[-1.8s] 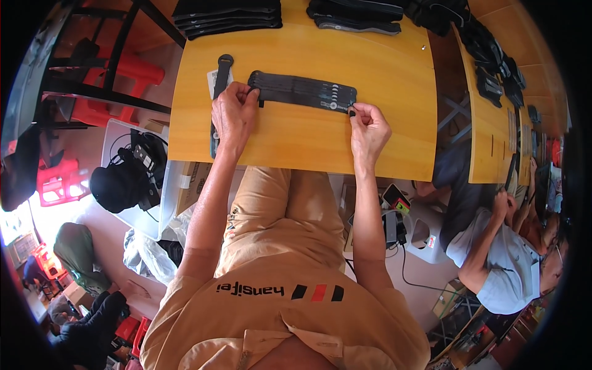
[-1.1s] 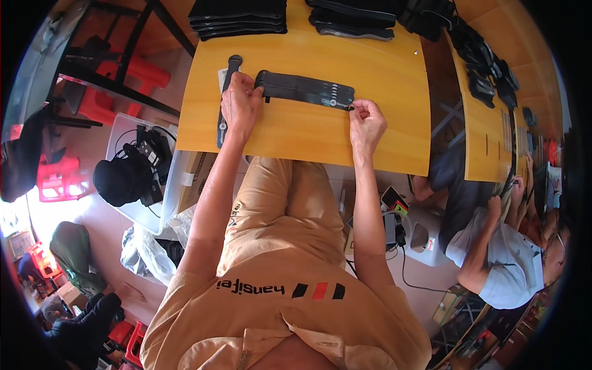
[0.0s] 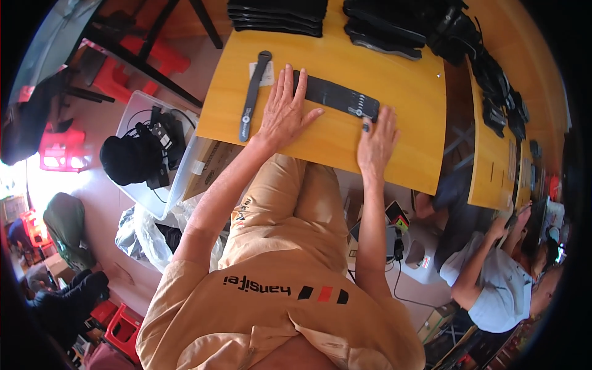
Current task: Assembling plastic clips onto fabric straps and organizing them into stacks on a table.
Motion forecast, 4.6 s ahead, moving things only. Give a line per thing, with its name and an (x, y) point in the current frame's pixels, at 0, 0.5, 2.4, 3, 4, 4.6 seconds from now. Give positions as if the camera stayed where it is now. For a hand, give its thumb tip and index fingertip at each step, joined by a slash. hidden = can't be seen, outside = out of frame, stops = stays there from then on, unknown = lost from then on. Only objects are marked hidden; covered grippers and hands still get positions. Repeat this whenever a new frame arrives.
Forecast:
bunch of gray fabric straps: (252, 95) (234, 92) (281, 115) (268, 123) (292, 120) (288, 143)
left hand: (317, 106)/(306, 71) (240, 121)/(229, 114) (303, 169)/(297, 160) (298, 174)/(294, 184) (300, 177)/(284, 180) (293, 188)/(289, 206)
right hand: (367, 120)/(387, 108) (388, 123)/(388, 115) (313, 173)/(312, 168) (307, 174)/(307, 169) (304, 172)/(304, 170) (289, 195)/(304, 191)

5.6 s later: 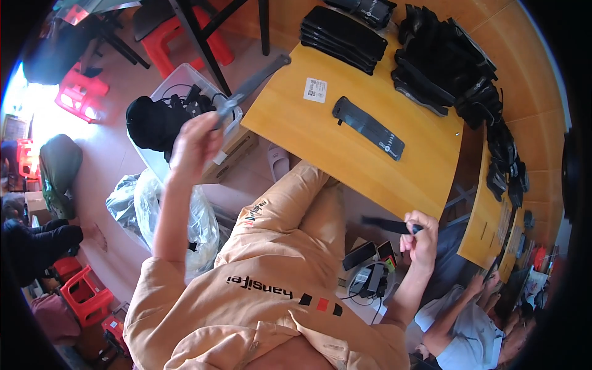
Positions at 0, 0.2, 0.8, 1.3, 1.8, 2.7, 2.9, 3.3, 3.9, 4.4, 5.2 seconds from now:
bunch of gray fabric straps: (248, 88) (278, 99) (285, 96) stops
gray fabric strap: (388, 225) (368, 211) (366, 215) (355, 162) (362, 139) stops
left hand: (212, 113)/(209, 136) (263, 122)/(266, 142) (343, 179)/(344, 155) (325, 147)/(322, 148) (333, 118)/(328, 117) (331, 115)/(324, 114) (332, 115)/(325, 114) (332, 114)/(324, 114) (332, 114)/(324, 113) (332, 113)/(323, 112) (332, 113)/(322, 107)
right hand: (413, 219)/(413, 234) (394, 224)/(395, 226) (379, 215)/(379, 206) (394, 182)/(395, 179) (394, 163)/(397, 161) (393, 161)/(395, 159) stops

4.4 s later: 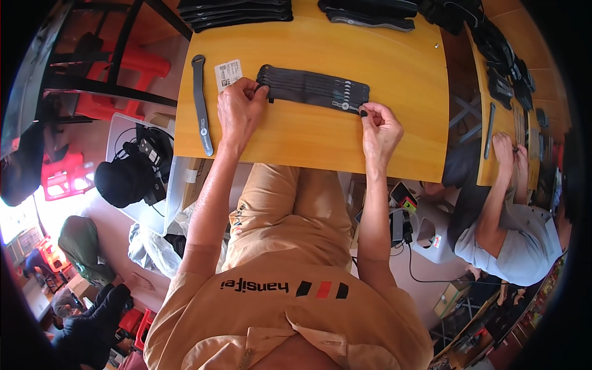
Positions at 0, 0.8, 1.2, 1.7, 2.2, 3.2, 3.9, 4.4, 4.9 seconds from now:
bunch of gray fabric straps: (199, 104) (199, 104) (199, 104) (199, 104) (199, 104) (233, 145) (242, 147) stops
left hand: (265, 88)/(256, 89) (266, 86)/(253, 85) (260, 83)/(244, 78) (294, 117)/(277, 73) (216, 129)/(192, 119) (254, 178)/(262, 171) (264, 186)/(268, 180) (265, 186)/(271, 184) (265, 186)/(268, 188)
right hand: (363, 109)/(365, 106) (363, 105)/(366, 104) (381, 110)/(382, 102) (320, 115)/(342, 86) (353, 114)/(357, 100) (274, 188)/(268, 183) (280, 186)/(274, 181) (277, 183)/(271, 178) (278, 179)/(268, 174)

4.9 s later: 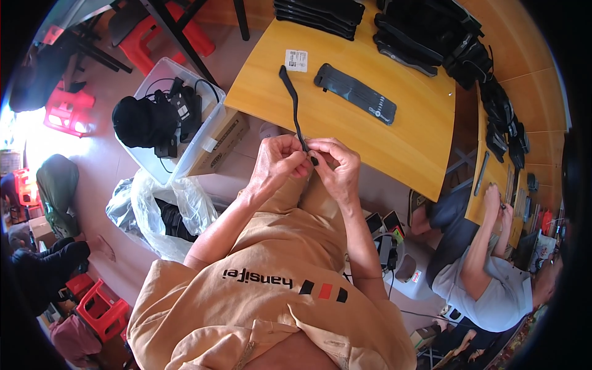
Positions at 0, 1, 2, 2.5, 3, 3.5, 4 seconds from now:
bunch of gray fabric straps: (295, 109) (279, 111) (282, 102) (286, 90) (303, 96) (298, 94) (296, 94)
left hand: (303, 153)/(304, 157) (305, 156)/(304, 156) (306, 144)/(301, 151) (313, 140)/(307, 145) (313, 138)/(310, 146) (313, 140)/(309, 148) (318, 143)/(299, 151)
right hand: (314, 152)/(309, 143) (315, 152)/(319, 145) (311, 147)/(320, 135) (319, 142)/(329, 129) (326, 141)/(333, 129) (319, 146)/(318, 141) (320, 143)/(320, 140)

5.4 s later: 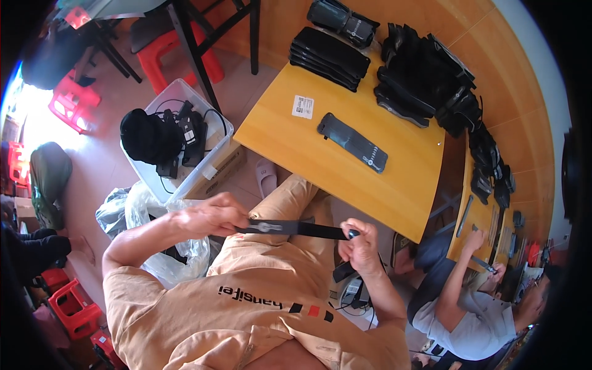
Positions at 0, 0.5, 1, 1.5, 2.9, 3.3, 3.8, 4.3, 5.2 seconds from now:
bunch of gray fabric straps: (273, 227) (206, 117) (261, 119) (281, 126) (280, 117) stops
gray fabric strap: (322, 231) (356, 239) (333, 228) (331, 236) (342, 156) stops
left hand: (241, 224)/(232, 228) (177, 135)/(166, 155) (270, 148)/(269, 166) (279, 164)/(272, 179) (314, 138)/(308, 137) (317, 134)/(310, 131) stops
right hand: (346, 227)/(346, 240) (362, 231)/(363, 239) (364, 235)/(363, 229) (363, 233)/(362, 228) (378, 177)/(380, 174) stops

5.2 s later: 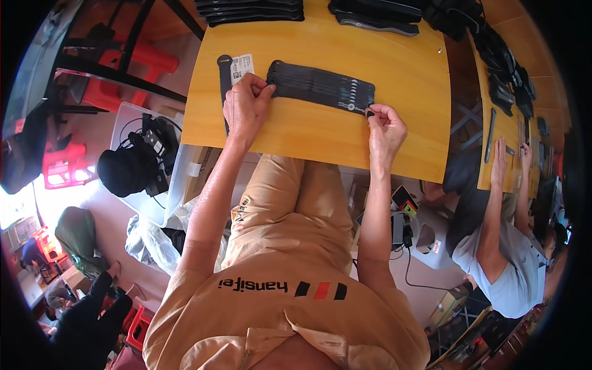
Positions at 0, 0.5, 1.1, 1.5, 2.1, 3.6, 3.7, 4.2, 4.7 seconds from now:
bunch of gray fabric straps: (225, 91) (225, 91) (225, 91) (225, 91) (225, 91) (247, 129) (247, 128) (239, 125) (238, 122)
left hand: (272, 87)/(262, 89) (271, 86)/(261, 89) (271, 86)/(262, 88) (271, 83)/(259, 81) (295, 119)/(282, 81) (262, 156)/(270, 153) (263, 160)/(274, 155) (271, 165)/(276, 159) (275, 168)/(276, 161)
right hand: (370, 111)/(371, 106) (370, 111)/(371, 105) (369, 110)/(371, 106) (379, 109)/(381, 103) (361, 122)/(364, 107) (278, 181)/(274, 175) (282, 179)/(279, 172) (288, 180)/(285, 176) (288, 181)/(285, 177)

